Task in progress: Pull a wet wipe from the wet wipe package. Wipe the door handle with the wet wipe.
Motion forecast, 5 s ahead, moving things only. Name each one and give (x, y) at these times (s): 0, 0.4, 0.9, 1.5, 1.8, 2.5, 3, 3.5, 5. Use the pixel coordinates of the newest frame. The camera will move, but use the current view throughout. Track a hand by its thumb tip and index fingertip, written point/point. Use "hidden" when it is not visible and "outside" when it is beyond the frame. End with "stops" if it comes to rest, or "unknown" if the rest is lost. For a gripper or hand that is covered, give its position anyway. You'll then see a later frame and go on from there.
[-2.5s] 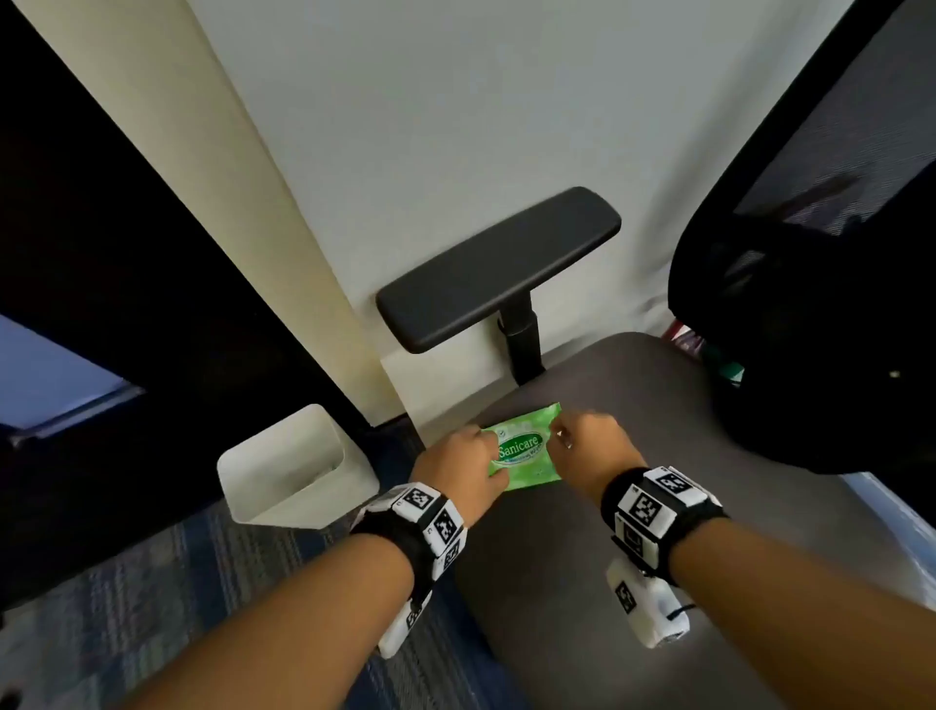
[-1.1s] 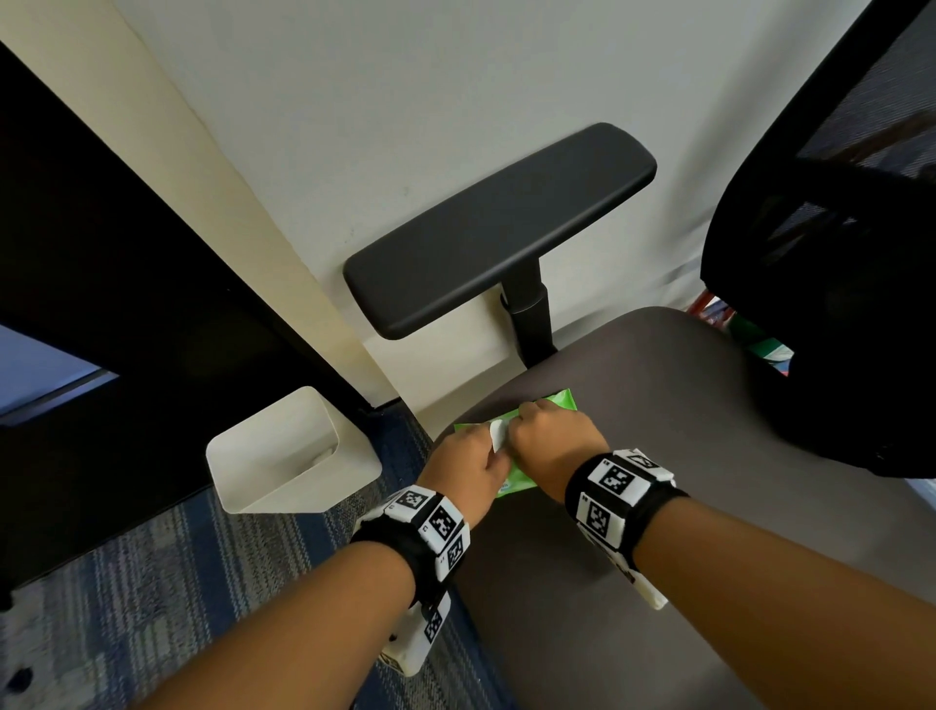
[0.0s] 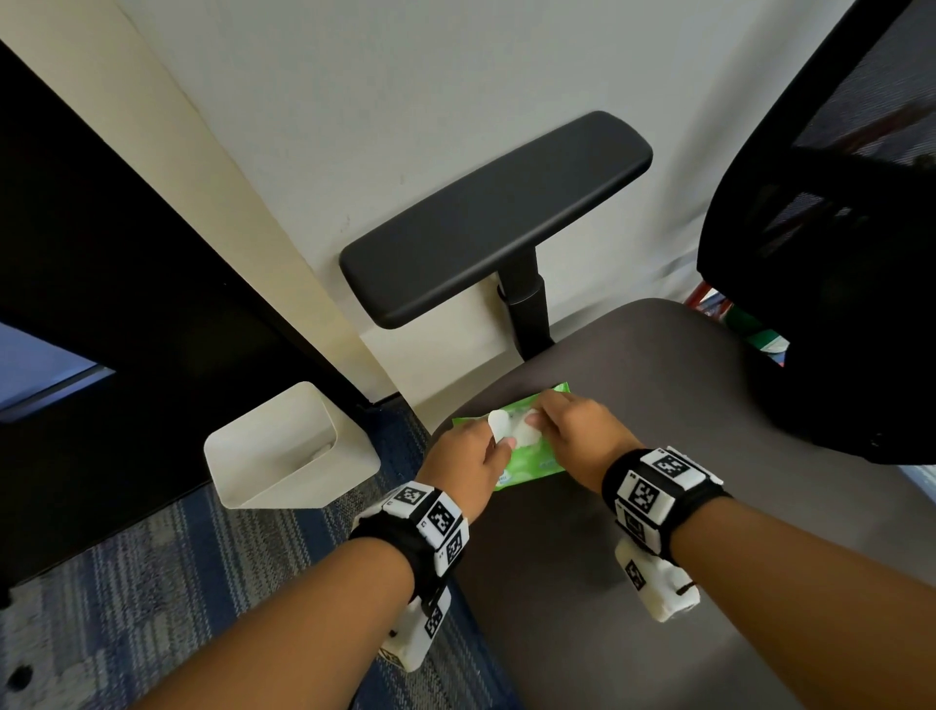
white wet wipe: (526, 429) (554, 413) (570, 389) (522, 394) (484, 402) (103, 425) hidden hidden hidden
left hand: (510, 436)/(491, 449) (526, 458)/(517, 431) (536, 485)/(552, 430) (508, 409)/(516, 376) (457, 396)/(460, 410) (60, 414)/(73, 431) unknown
right hand: (532, 410)/(540, 416) (560, 366)/(570, 404) (566, 401)/(576, 398) (531, 403)/(541, 413) (500, 399)/(500, 409) (114, 350)/(157, 394) unknown

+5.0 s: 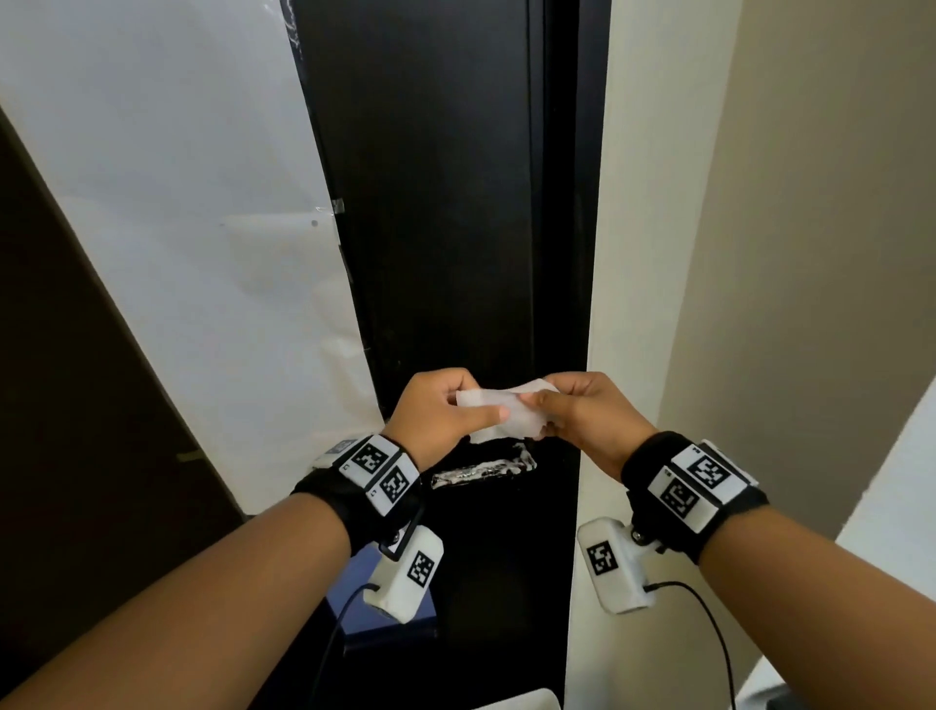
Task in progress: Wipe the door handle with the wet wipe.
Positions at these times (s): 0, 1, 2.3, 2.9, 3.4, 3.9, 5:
white wet wipe: (505, 411) (563, 424) (516, 439) (520, 445) (511, 450) (501, 456) (450, 476)
left hand: (501, 411)/(478, 410) (477, 428)/(482, 377) (470, 437)/(478, 384) (432, 417)/(436, 364) stops
right hand: (528, 396)/(517, 402) (604, 392)/(614, 414) (515, 447)/(500, 438) (503, 473)/(501, 440) (485, 484)/(489, 445) (464, 490)/(471, 447) (413, 507)/(417, 460)

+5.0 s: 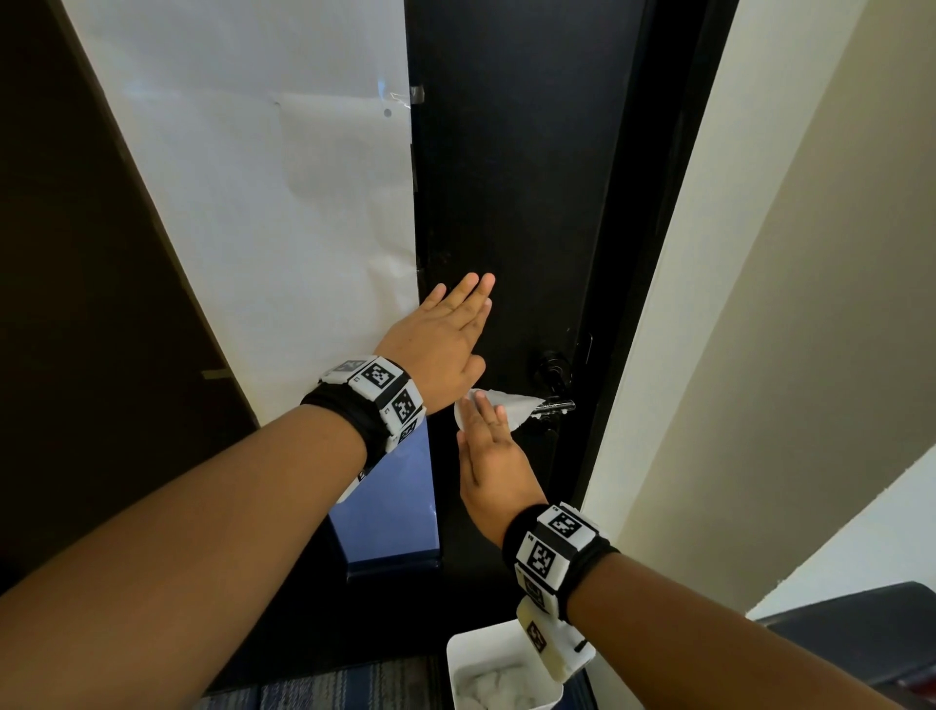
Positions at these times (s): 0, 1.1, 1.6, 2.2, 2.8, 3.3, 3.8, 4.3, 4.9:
white wet wipe: (500, 408) (450, 510) (508, 437) (494, 424) (477, 419) (506, 402) (570, 365) (574, 370) (557, 407)
left hand: (478, 349)/(491, 294) (478, 358)/(492, 316) (510, 419)/(511, 388) (477, 393)/(481, 403) (487, 377)/(496, 383) (508, 368)/(513, 367) (517, 342)/(522, 291) (497, 338)/(495, 262) (500, 342)/(496, 260)
right hand: (463, 436)/(464, 391) (487, 460)/(460, 468) (533, 385)/(510, 390) (515, 373)/(500, 366) (496, 425)/(482, 394) (523, 376)/(519, 372) (578, 340)/(586, 352) (579, 369)/(569, 351) (557, 413)/(560, 385)

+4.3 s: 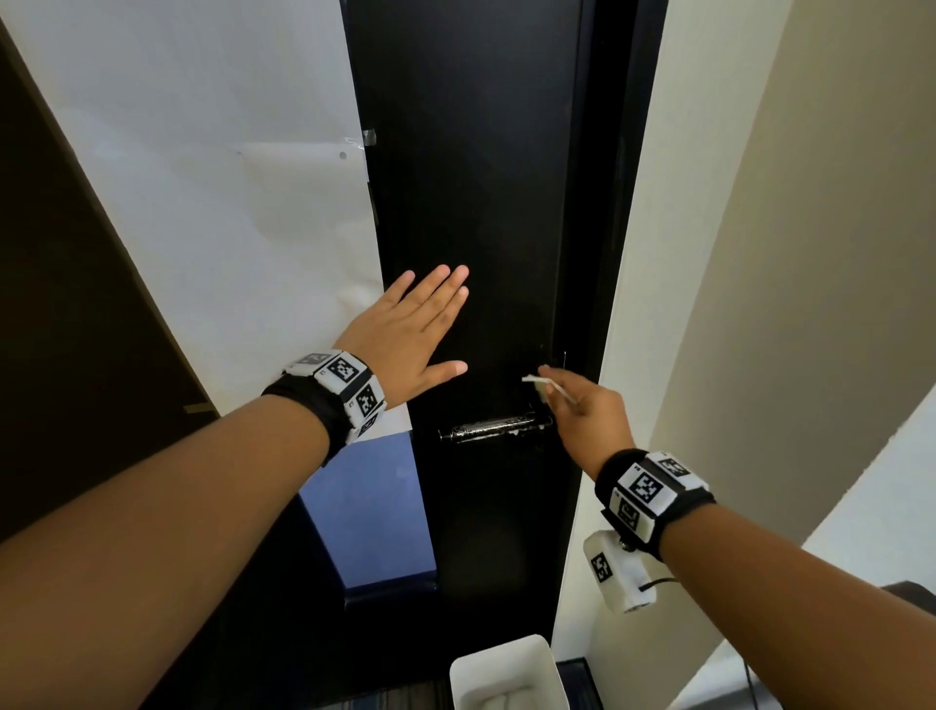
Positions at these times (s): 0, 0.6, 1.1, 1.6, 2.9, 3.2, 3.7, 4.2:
white wet wipe: (546, 386) (531, 424) (538, 415) (520, 420) (454, 435) (444, 436) (409, 478) (479, 420)
left hand: (465, 361)/(461, 287) (469, 364)/(461, 285) (469, 363)/(462, 283) (468, 363)/(462, 283) (468, 363)/(462, 284) (467, 362)/(461, 285) (466, 354)/(463, 292) (431, 425)/(432, 415)
right hand: (550, 386)/(541, 368) (531, 430)/(534, 402) (524, 422)/(531, 402) (503, 427)/(518, 404) (436, 450)/(448, 419) (427, 453)/(438, 420) (419, 452)/(400, 438) (511, 404)/(489, 396)

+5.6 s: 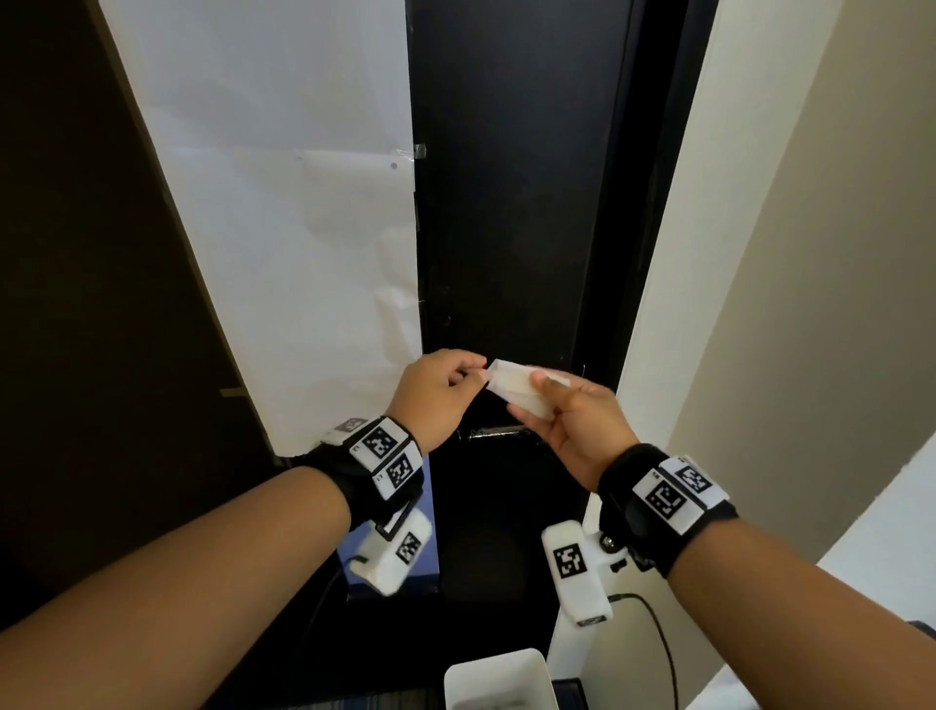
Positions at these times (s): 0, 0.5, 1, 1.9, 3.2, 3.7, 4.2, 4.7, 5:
white wet wipe: (522, 388) (523, 417) (524, 440) hidden (556, 435) (585, 428) (566, 433) (550, 451) (510, 451)
left hand: (482, 369)/(488, 357) (481, 399)/(470, 340) (476, 394)/(471, 340) (463, 382)/(472, 340) (470, 389)/(474, 345) stops
right hand: (537, 376)/(522, 373) (551, 426)/(525, 408) (529, 424)/(525, 432) (460, 463)/(461, 468) (597, 468)/(563, 450) (610, 414)/(587, 411) (582, 416)/(560, 414) (570, 439)/(555, 425) (532, 436)/(517, 433)

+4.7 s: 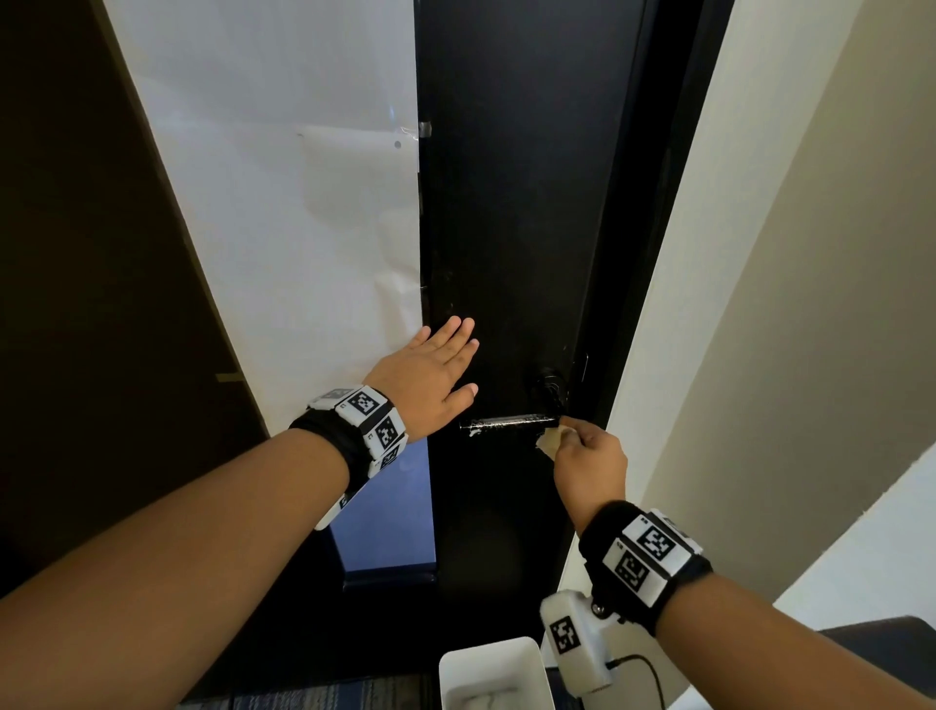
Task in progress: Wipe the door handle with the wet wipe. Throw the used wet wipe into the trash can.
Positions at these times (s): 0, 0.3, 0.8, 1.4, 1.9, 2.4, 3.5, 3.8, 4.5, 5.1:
white wet wipe: (551, 442) (511, 442) (454, 457) (454, 451) (473, 455) (490, 469) (470, 423) (444, 460) (499, 547) (493, 656)
left hand: (474, 383)/(476, 336) (472, 383)/(474, 336) (457, 372)/(472, 337) (410, 431)/(429, 425) (440, 436)/(441, 444) (464, 472)/(499, 464) (442, 400)/(432, 339) (448, 418)/(440, 365) (451, 530)/(447, 506) (457, 663)/(450, 640)
right hand: (572, 430)/(557, 417) (534, 427)/(518, 423) (470, 418)/(465, 412) (476, 436)/(461, 421) (500, 437)/(489, 426) (502, 453)/(496, 445) (473, 442)/(470, 421) (454, 477)/(442, 468) (503, 544)/(498, 542) (495, 652)/(493, 655)

